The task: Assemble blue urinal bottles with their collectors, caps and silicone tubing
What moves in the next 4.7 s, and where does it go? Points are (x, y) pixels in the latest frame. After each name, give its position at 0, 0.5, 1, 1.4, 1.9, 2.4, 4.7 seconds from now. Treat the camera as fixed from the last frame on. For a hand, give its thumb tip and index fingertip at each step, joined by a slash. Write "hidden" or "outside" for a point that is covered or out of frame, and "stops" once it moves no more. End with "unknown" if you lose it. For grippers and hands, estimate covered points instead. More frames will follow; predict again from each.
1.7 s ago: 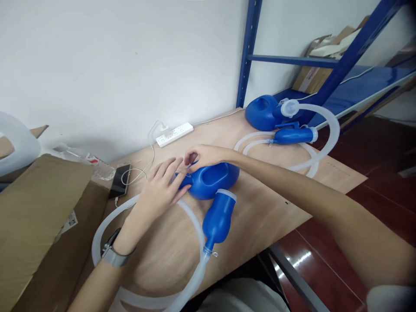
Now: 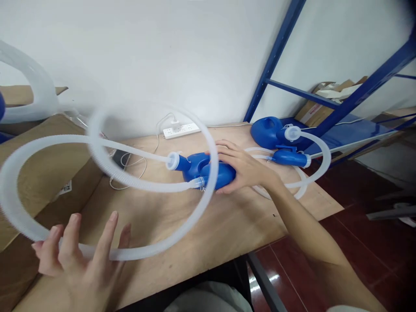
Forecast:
blue urinal bottle: (199, 167) (199, 169) (216, 152) (231, 147) (236, 143) (239, 141) (239, 138)
blue collector cup with handle: (219, 175) (218, 172) (230, 158) (239, 139) (231, 126) (224, 126) (210, 139)
translucent silicone tubing with cap: (114, 253) (135, 217) (178, 165) (217, 110) (207, 114) (205, 122) (196, 141)
blue urinal bottle with tubing and collector: (270, 133) (270, 133) (270, 133) (270, 133) (270, 133) (270, 133) (270, 151)
left hand: (123, 231)/(112, 222) (143, 215)/(141, 200) (183, 176)/(191, 158) (180, 175)/(182, 155) (177, 180)/(180, 163) (178, 180)/(179, 167) (209, 203)/(219, 192)
right hand: (215, 194)/(204, 165) (211, 178)/(207, 166) (222, 149)/(224, 141) (241, 128)/(244, 125) (227, 119)/(236, 124) (219, 120)/(235, 119) (282, 144)/(283, 150)

